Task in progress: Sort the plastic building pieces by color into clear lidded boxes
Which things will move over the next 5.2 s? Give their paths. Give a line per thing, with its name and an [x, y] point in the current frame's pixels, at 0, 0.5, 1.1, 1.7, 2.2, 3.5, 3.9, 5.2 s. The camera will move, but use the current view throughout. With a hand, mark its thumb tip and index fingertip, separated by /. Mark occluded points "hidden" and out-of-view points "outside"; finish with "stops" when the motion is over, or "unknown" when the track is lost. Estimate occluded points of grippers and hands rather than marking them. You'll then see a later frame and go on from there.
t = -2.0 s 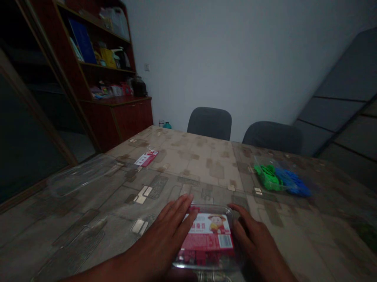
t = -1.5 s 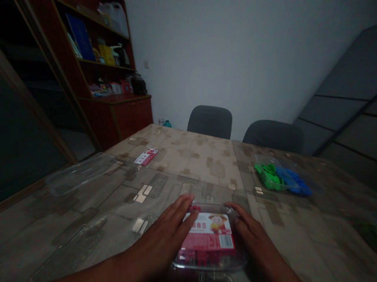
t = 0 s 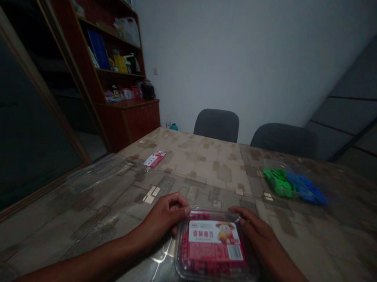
clear lidded box of red pieces: [214, 245] [214, 244] [216, 248] [217, 266] [214, 269] [214, 278] [214, 279] [210, 254]
left hand: [196, 209]/[186, 212] [195, 208]/[186, 212] [195, 213]/[191, 215] [192, 229]/[188, 234] [188, 247]/[185, 238] [181, 241]/[178, 246] [183, 240]/[179, 247] [184, 242]/[181, 228]
right hand: [237, 217]/[229, 212] [235, 207]/[226, 217] [235, 209]/[228, 217] [235, 221]/[226, 231] [236, 224]/[229, 233] [232, 228]/[227, 239] [232, 229]/[228, 244] unknown

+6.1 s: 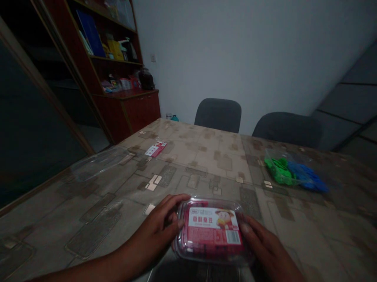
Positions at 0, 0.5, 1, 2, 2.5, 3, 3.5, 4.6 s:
clear lidded box of red pieces: [212, 231] [214, 229] [214, 231] [213, 230] [212, 229] [212, 234] [212, 234] [220, 239]
right hand: [242, 223]/[227, 212] [246, 213]/[228, 206] [233, 196]/[233, 208] [229, 195]/[237, 210] [229, 200]/[222, 188] [206, 240]/[199, 207] [216, 233]/[203, 204] [242, 250]/[230, 227]

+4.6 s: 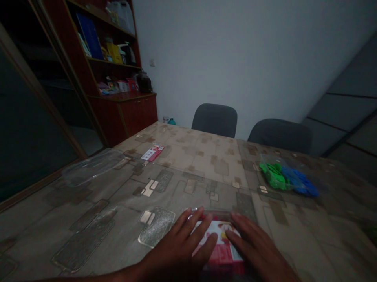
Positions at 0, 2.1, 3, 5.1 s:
clear lidded box of red pieces: [217, 247] [221, 248] [288, 263] [364, 231]
left hand: [202, 253]/[215, 238] [191, 216]/[184, 216] [213, 224]/[206, 225] [210, 251]/[208, 258]

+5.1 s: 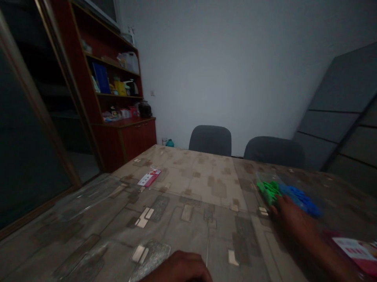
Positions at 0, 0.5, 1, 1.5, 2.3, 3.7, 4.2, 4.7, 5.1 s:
clear box of green pieces: [270, 191] [248, 197] [232, 217] [205, 250] [201, 261] [201, 260] outside [203, 281] outside
clear lid with red and white label: [149, 178] [150, 177] [158, 181] [170, 185] [189, 224] [201, 251] [202, 279] [203, 274] outside
left hand: outside [155, 186]/[153, 177] [161, 191]/[156, 172] [165, 193]/[169, 182] [181, 207]/[179, 204] [181, 227]/[186, 217] [184, 246]/[179, 238] [183, 243]/[180, 238] [179, 247]/[177, 252]
right hand: [275, 203]/[272, 206] [263, 213]/[257, 216] unknown

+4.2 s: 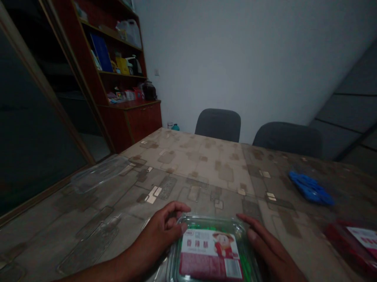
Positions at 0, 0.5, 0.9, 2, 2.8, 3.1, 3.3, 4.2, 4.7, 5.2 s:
clear box of green pieces: [210, 258] [211, 256] [213, 265] [213, 262] [214, 264] [215, 264] [217, 264] [217, 264] [214, 263] [217, 266]
clear lid with red and white label: [210, 254] [211, 251] [213, 261] [212, 258] [214, 260] [215, 260] [217, 260] [217, 262] [214, 261] [217, 263]
left hand: [192, 224]/[187, 216] [192, 222]/[188, 216] [187, 224]/[185, 228] [187, 225]/[182, 230] [188, 223]/[182, 232] [187, 226]/[181, 233] [188, 226]/[183, 232] [183, 227]/[182, 237] [189, 230]/[182, 237] [188, 231]/[181, 238]
right hand: [247, 228]/[236, 219] [237, 217]/[229, 222] [238, 224]/[230, 229] [234, 217]/[230, 232] [232, 213]/[238, 235] [231, 213]/[236, 233] [231, 212]/[236, 232] [222, 211]/[233, 230] [220, 213]/[234, 231] [225, 207]/[229, 230]

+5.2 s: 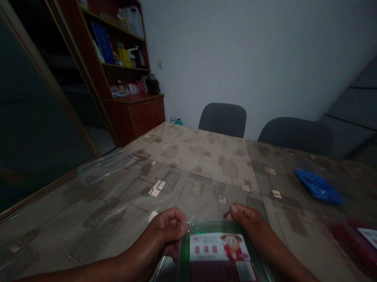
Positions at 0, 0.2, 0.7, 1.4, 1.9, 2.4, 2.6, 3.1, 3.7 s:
clear box of green pieces: [220, 260] [221, 260] [221, 261] [222, 260] [221, 259] [228, 254] [231, 255] [232, 257] [226, 255]
clear lid with red and white label: [220, 257] [221, 256] [221, 257] [222, 256] [221, 257] [228, 247] [232, 248] [232, 249] [226, 248]
left hand: [192, 225]/[184, 231] [193, 224]/[184, 232] [192, 226]/[184, 232] [195, 225]/[193, 226] [194, 227]/[191, 228] [208, 214]/[203, 214] [207, 211]/[207, 201] outside/[215, 271] [188, 276]/[200, 271]
right hand: [230, 202]/[232, 226] [243, 203]/[239, 227] [246, 218]/[243, 235] [247, 215]/[239, 225] [244, 214]/[244, 232] [258, 217]/[253, 230] [259, 218]/[254, 227] [255, 220]/[253, 229] [257, 222]/[248, 229]

